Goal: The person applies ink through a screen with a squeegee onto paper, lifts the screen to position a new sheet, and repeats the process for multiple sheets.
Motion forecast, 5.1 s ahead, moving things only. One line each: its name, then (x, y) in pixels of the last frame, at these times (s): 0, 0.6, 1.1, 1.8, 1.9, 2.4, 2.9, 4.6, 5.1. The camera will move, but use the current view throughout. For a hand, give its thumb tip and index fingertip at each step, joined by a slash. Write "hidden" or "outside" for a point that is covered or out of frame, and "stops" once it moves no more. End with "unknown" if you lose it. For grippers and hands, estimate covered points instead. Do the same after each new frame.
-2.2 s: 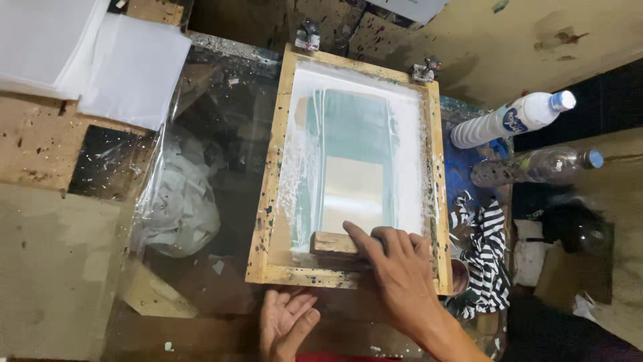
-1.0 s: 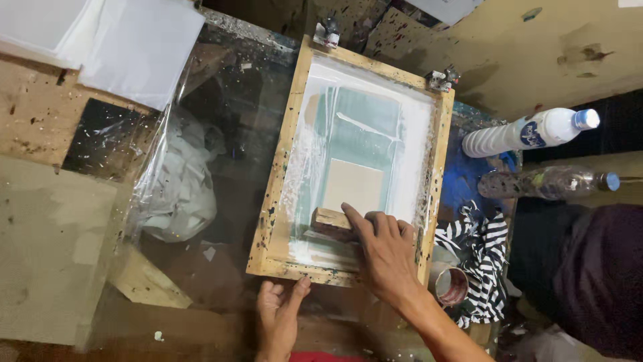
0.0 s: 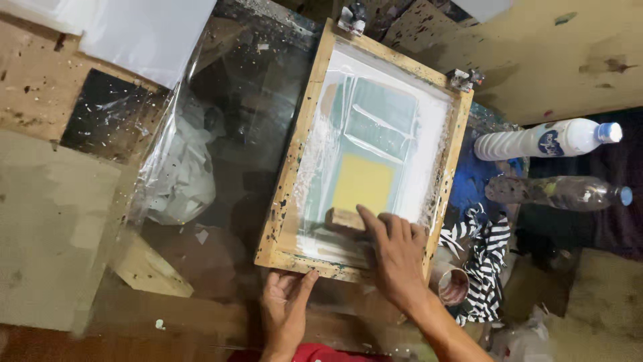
wooden-handled squeegee: (360, 223) (369, 148) (356, 222) (372, 130) (375, 122) (519, 224) outside outside (600, 160)
wooden screen printing frame: (367, 156) (367, 155) (366, 153) (368, 155) (368, 152) (427, 156) (532, 108) (626, 130) (509, 120)
clear plastic sheet with white print: hidden hidden hidden hidden hidden hidden (362, 188) (231, 191) outside
left hand: (313, 280)/(303, 270) (312, 280)/(301, 270) (311, 280)/(300, 269) (314, 286)/(304, 274) (313, 289)/(296, 290) (357, 312)/(356, 275) (353, 148)/(351, 138) (171, 184)/(169, 168) outside
right hand: (375, 251)/(365, 213) (374, 173)/(378, 137) (374, 250)/(360, 213) (380, 161)/(381, 120) (384, 155)/(384, 110) (499, 257)/(595, 225) outside outside unknown

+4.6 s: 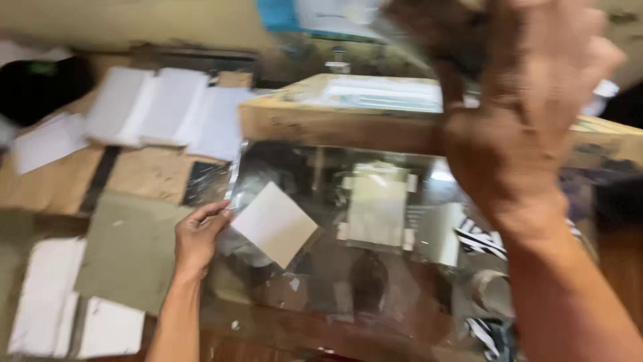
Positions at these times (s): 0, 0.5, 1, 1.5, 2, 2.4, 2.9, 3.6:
wooden-handled squeegee: (452, 35) (418, 132) (398, 191) (385, 230) (376, 255) (370, 218) (373, 211) (347, 241)
wooden screen printing frame: (392, 106) (397, 117) (401, 126) (344, 193) (348, 190) (343, 186) (349, 182) (341, 180)
clear plastic sheet with white print: (273, 223) (147, 259) (110, 265) (118, 269) stops
left hand: (229, 218)/(229, 209) (111, 277)/(106, 270) (141, 281)/(127, 275) (338, 313)/(317, 304) (341, 307)/(322, 303) (341, 305)/(326, 301) (346, 305)/(328, 302) (339, 299)/(336, 286)

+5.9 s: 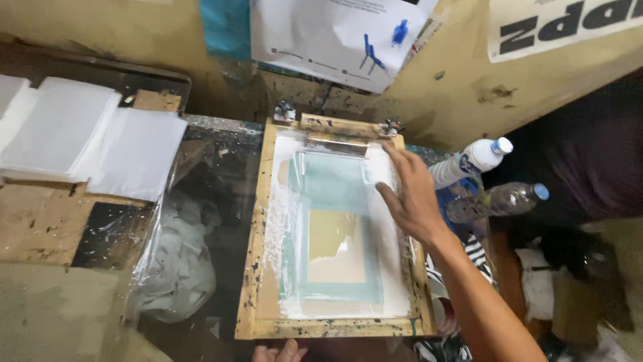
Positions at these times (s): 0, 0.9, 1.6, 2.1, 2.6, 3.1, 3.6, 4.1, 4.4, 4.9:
wooden screen printing frame: (337, 226) (319, 215) (344, 215) stops
translucent plastic sheet: hidden hidden (127, 157) (127, 157) (127, 157) (131, 160) (128, 159) (122, 156) (127, 157) (105, 167)
left hand: (293, 346)/(280, 337) (275, 330)/(263, 340) (72, 251)/(63, 243) (103, 207)/(91, 195) (107, 205)/(94, 198) (105, 203)/(100, 202) (95, 203)/(89, 198) (98, 203)/(90, 199) (97, 202)/(89, 198) (57, 229)/(74, 232)
right hand: (379, 190)/(387, 150) (404, 347)/(414, 322) (179, 262)/(187, 227) (151, 218)/(176, 194) (142, 222)/(167, 190) (151, 213)/(177, 191) (154, 219)/(178, 196) (134, 208)/(164, 186) (142, 193)/(165, 189) (144, 212)/(142, 211)

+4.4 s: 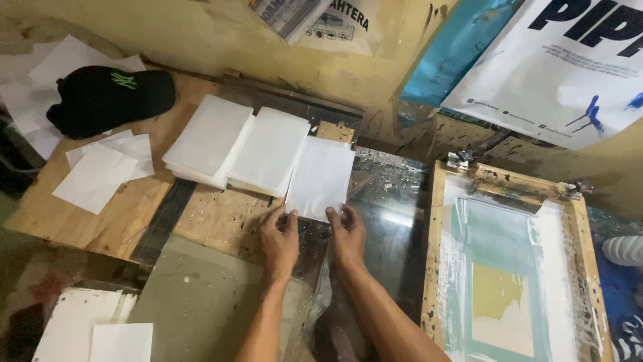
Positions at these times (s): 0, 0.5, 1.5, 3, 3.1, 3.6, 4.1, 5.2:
wooden screen printing frame: (509, 269) (509, 269) (509, 269) (509, 269) (509, 269) (509, 269) (501, 269) (550, 235)
translucent plastic sheet: (320, 181) (318, 191) outside (353, 356) (349, 345) outside outside (479, 311)
left hand: (295, 216)/(285, 210) (274, 236)/(281, 240) outside outside/(314, 354) outside/(316, 355) outside outside (448, 314)/(447, 302)
right hand: (327, 214)/(338, 212) (340, 235)/(337, 234) outside outside outside outside outside outside

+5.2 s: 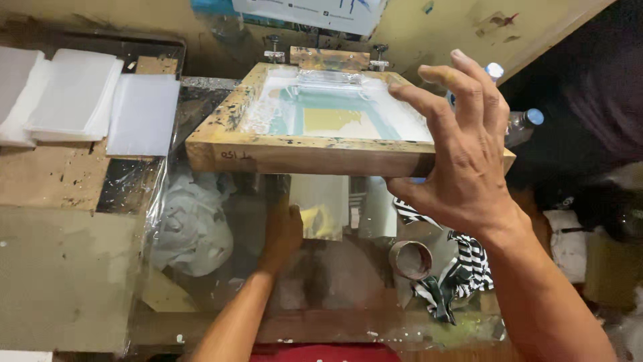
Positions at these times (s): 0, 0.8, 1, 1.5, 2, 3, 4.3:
wooden screen printing frame: (340, 116) (341, 118) (340, 118) (339, 119) (337, 119) (335, 123) (333, 139)
translucent plastic sheet: (318, 206) (323, 212) (324, 212) (327, 210) (328, 212) (326, 211) (326, 227)
left hand: (292, 216)/(295, 207) (303, 210)/(297, 193) (309, 206)/(301, 199) (323, 212)/(299, 195) (324, 222)/(306, 193) (317, 240)/(304, 196) (285, 270)/(264, 229)
right hand: (398, 181)/(396, 97) (399, 178)/(397, 99) (399, 181)/(395, 100) (399, 179)/(395, 99) (397, 177)/(395, 101) (392, 175)/(394, 102) (372, 244)/(410, 231)

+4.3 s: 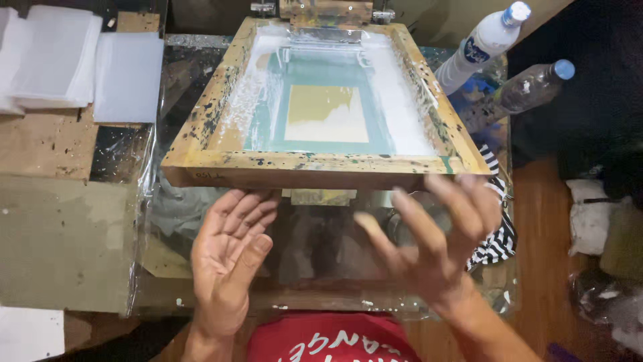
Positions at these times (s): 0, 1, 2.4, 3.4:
wooden screen printing frame: (325, 103) (335, 107) (319, 100) (297, 113)
left hand: (262, 245)/(244, 201) (256, 253)/(240, 196) (263, 247)/(244, 188) (240, 249)/(237, 214)
right hand: (359, 220)/(400, 207) (332, 244)/(356, 213) (361, 205)/(360, 194) (405, 246)/(404, 238)

